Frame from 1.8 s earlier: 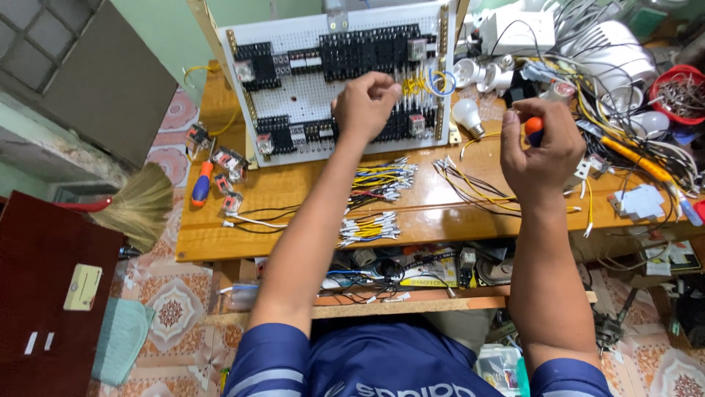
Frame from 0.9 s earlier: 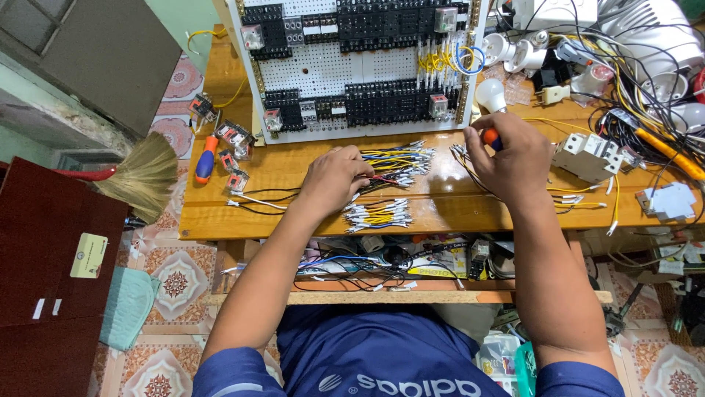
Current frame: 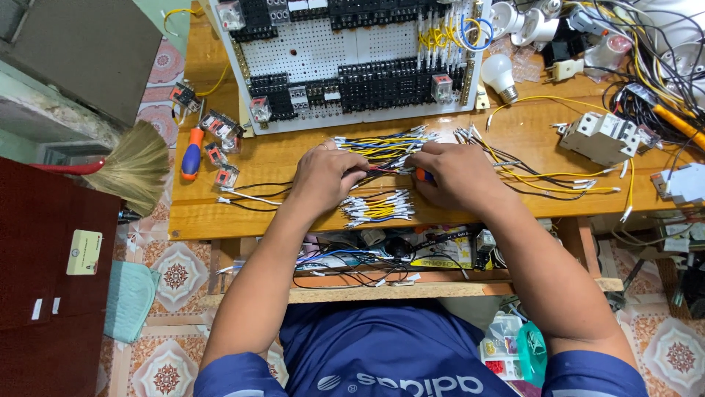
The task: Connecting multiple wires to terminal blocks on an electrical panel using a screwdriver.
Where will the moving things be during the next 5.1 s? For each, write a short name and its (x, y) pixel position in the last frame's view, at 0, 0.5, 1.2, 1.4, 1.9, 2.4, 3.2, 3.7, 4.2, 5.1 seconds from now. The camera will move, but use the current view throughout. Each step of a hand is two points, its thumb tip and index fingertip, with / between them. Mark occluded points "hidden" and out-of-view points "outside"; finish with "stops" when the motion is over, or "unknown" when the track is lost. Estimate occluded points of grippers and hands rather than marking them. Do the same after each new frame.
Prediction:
orange and blue screwdriver: (424, 175) (427, 173) (425, 182) (427, 180) (437, 172) (482, 147) (500, 166) (468, 181) (468, 173) (425, 202)
short yellow jumper wire: hidden hidden hidden hidden hidden hidden hidden hidden (369, 172) (392, 183)
left hand: (362, 174)/(365, 170) (364, 185)/(363, 171) (360, 180)/(360, 165) (356, 178)/(357, 165) (353, 178)/(356, 169) (355, 181)/(356, 171) (380, 175)/(378, 147) (384, 168)/(380, 148) (384, 165)/(385, 164) (399, 178)/(401, 171)
right hand: (418, 184)/(415, 168) (419, 179)/(416, 166) (415, 188)/(415, 173) (418, 188)/(419, 171) (428, 177)/(427, 163) (460, 152)/(456, 148) (461, 152)/(462, 152) (428, 169)/(428, 172) (431, 157)/(431, 155) (405, 195)/(407, 192)

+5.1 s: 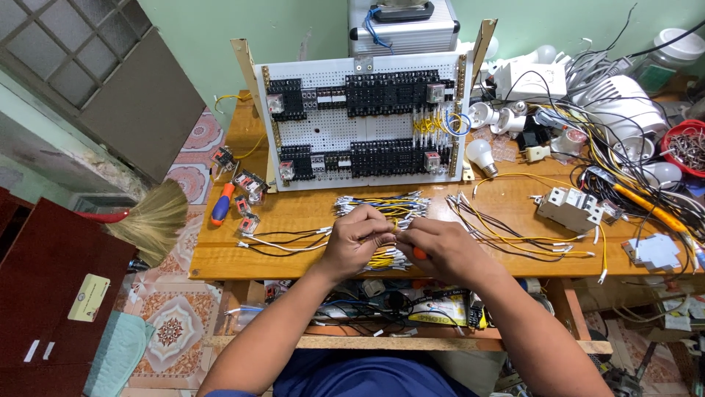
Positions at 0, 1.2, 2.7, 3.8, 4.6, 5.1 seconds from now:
orange and blue screwdriver: (420, 253) (441, 234) (458, 222) (457, 220) (460, 205) (466, 143)
short yellow jumper wire: (391, 235) (402, 231) (412, 147) (406, 127) (410, 127) (412, 128)
left hand: (397, 230)/(399, 224) (397, 237)/(406, 230) (410, 149)/(407, 149) (401, 133)/(401, 133) (401, 134)/(406, 142) (404, 133)/(406, 139)
right hand: (402, 246)/(404, 243) (413, 225)/(408, 223) (435, 206)/(431, 205) (433, 207)/(430, 207) (446, 205)/(436, 194) (442, 141)/(458, 143)

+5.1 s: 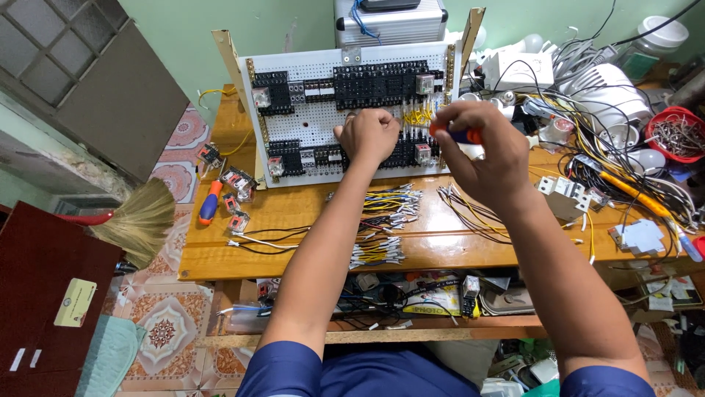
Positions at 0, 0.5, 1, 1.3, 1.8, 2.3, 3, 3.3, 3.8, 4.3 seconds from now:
orange and blue screwdriver: (457, 133) (426, 112) (426, 111) (405, 116) (405, 114) stops
right hand: (433, 132)/(449, 134) (413, 107)/(418, 111) (408, 107)/(412, 109) (393, 114)/(405, 110) (399, 117)/(395, 105) (413, 118)/(406, 100) (410, 110)/(410, 100) (408, 114)/(411, 102) (407, 124)/(408, 103) (406, 117)/(412, 104)

